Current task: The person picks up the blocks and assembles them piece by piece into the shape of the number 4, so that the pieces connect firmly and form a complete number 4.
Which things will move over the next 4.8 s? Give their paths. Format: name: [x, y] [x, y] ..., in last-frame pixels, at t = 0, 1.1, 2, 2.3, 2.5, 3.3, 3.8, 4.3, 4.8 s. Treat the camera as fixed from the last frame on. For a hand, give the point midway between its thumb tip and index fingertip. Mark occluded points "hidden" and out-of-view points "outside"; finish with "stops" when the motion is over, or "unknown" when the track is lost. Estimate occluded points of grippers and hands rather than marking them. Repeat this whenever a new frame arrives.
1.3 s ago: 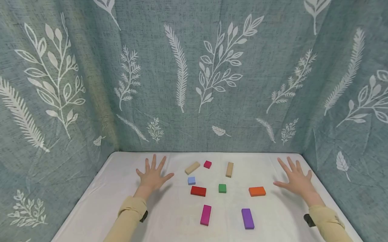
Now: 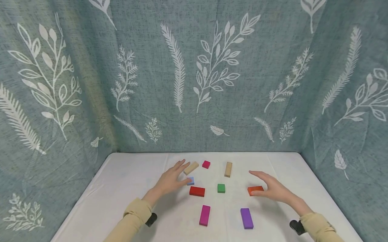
magenta rectangular block: [205, 215] [205, 215] [205, 215] [205, 215] [205, 215] [207, 213] [214, 204] [217, 201] [221, 199]
purple rectangular block: [247, 218] [247, 218] [247, 218] [247, 218] [246, 218] [247, 216] [247, 206] stops
left hand: [183, 169] [195, 197] [196, 210] [196, 212] [196, 212] [199, 209] [206, 202] [209, 198] [213, 196]
right hand: [241, 180] [236, 204] [236, 213] [236, 215] [236, 215] [236, 212] [237, 203] stops

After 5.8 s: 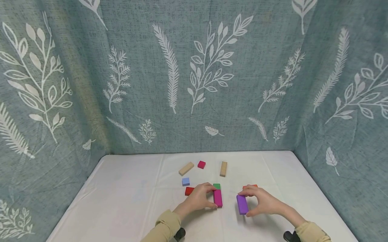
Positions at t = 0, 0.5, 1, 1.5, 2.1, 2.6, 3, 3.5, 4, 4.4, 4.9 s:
purple rectangular block: [243, 205] [242, 206] [242, 207] [241, 206] [239, 203] [235, 201] [232, 202] [226, 209] [222, 212] [221, 214] [221, 215]
right hand: [233, 203] [232, 204] [231, 205] [231, 204] [229, 201] [226, 199] [222, 200] [217, 205] [214, 209] stops

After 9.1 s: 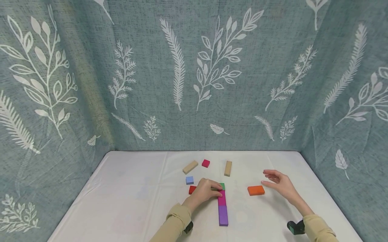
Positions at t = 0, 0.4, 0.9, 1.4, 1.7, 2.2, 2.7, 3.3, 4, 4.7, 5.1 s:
orange rectangular block: [256, 190] [256, 190] [256, 190] [256, 190] [256, 190] [256, 191] [257, 190] [257, 187] [258, 176] [248, 174] [245, 172]
right hand: [253, 174] [251, 181] [250, 185] [250, 187] [250, 187] [250, 188] [251, 188] [252, 185] [253, 174] [243, 172] [241, 170]

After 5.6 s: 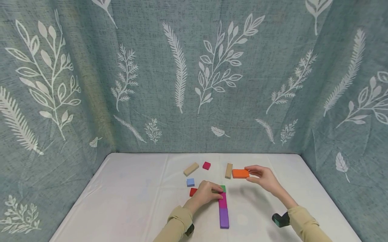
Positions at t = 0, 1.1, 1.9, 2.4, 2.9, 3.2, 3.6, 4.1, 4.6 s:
orange rectangular block: [241, 173] [235, 177] [235, 184] [234, 186] [233, 188] stops
right hand: [236, 171] [231, 174] [230, 182] [230, 184] [229, 185] stops

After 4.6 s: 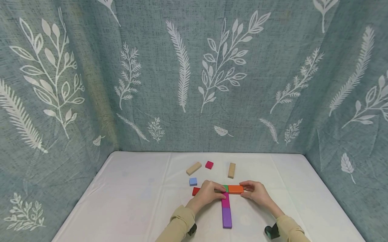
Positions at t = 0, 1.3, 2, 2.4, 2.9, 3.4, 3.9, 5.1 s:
right hand: [231, 187] [231, 186] [230, 176] [230, 170] [233, 164] [234, 159] [231, 161] [225, 168]

